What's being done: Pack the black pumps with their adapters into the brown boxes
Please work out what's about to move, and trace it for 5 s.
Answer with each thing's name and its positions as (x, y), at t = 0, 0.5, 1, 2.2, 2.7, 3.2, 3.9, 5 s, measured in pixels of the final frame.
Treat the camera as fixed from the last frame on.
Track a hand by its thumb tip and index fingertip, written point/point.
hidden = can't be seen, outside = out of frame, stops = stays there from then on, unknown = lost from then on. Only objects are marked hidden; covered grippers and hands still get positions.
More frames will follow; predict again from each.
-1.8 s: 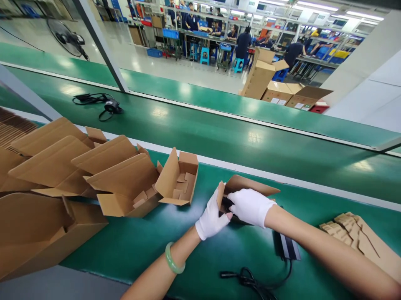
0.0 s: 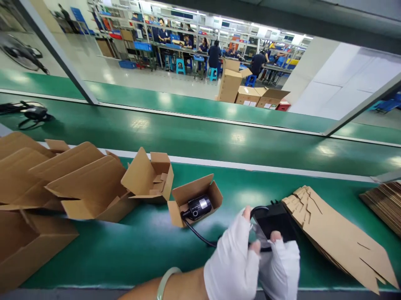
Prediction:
black pump with corded adapter: (199, 208) (193, 210) (192, 210) (206, 205) (203, 201) (201, 205) (210, 199) (209, 209)
brown cardboard box: (195, 204) (195, 204) (195, 204) (203, 199) (195, 201) (198, 198) (210, 200) (198, 189)
left hand: (251, 241)/(246, 208) (242, 267)/(232, 220) (213, 268)/(213, 258) (202, 226)/(207, 222) (188, 220)/(190, 190) (191, 213)/(192, 187) (203, 226)/(189, 203) (205, 205)/(210, 203)
right hand: (272, 228)/(267, 219) (229, 213)/(234, 205) (223, 208)/(233, 198) (217, 198)/(218, 195) (218, 199)/(212, 194) (203, 196)/(202, 192) (207, 212)/(205, 212) (229, 214)/(217, 205)

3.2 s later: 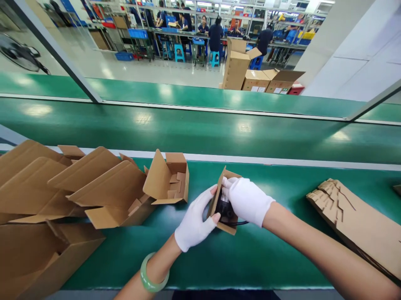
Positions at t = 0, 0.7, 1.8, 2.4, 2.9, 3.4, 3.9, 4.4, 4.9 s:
black pump with corded adapter: (224, 207) (232, 199) (234, 210) (227, 189) (217, 173) (229, 186) (227, 181) (227, 190) (228, 197)
brown cardboard box: (226, 203) (234, 201) (222, 191) (218, 172) (211, 157) (228, 180) (223, 178) (220, 192) (220, 192)
left hand: (220, 218)/(215, 188) (226, 225)/(210, 203) (230, 207)/(233, 204) (225, 184)/(228, 178) (219, 166)/(218, 163) (230, 197)/(229, 194) (221, 169)/(218, 169) (225, 203)/(221, 195) (225, 207)/(221, 193)
right hand: (226, 197)/(223, 192) (231, 213)/(228, 213) (257, 216)/(241, 206) (249, 200)/(245, 201) (224, 183)/(228, 181) (246, 208)/(233, 205) (238, 213)/(225, 216) (241, 213)/(237, 217) (244, 251)/(241, 267)

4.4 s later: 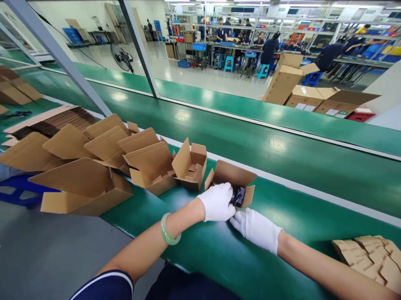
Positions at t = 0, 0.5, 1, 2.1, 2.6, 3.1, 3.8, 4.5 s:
black pump with corded adapter: (236, 195) (235, 201) (236, 204) (228, 204) (212, 202) (233, 206) (222, 211) (230, 212)
brown cardboard box: (231, 185) (231, 185) (231, 185) (228, 202) (229, 201) stops
left hand: (230, 205)/(228, 197) (229, 209)/(229, 196) (228, 213)/(227, 206) (230, 220)/(230, 216) unknown
right hand: (243, 222)/(238, 225) (235, 257)/(228, 272) (287, 252)/(285, 230) (255, 200)/(250, 198) (233, 197)/(232, 203) (232, 224)/(219, 203) (214, 224)/(218, 213) (243, 210)/(248, 195)

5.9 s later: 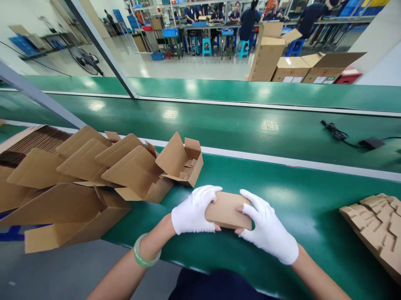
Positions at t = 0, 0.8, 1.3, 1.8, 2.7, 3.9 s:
brown cardboard box: (229, 211) (240, 208) (257, 130) (119, 104) stops
brown cardboard box: hidden hidden outside (399, 245) (247, 247) (258, 270)
left hand: (221, 235)/(217, 202) (233, 226)/(238, 194) (254, 136)/(256, 121) (318, 214)/(294, 165) (240, 227)/(233, 195) (254, 288)/(253, 242)
right hand: (238, 227)/(241, 210) (243, 237)/(239, 206) (400, 208)/outside outside (266, 249)/(263, 235) (260, 259)/(254, 243)

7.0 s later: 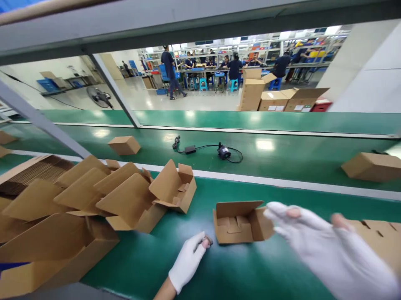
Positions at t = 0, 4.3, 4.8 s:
black pump with corded adapter: hidden (332, 163) outside

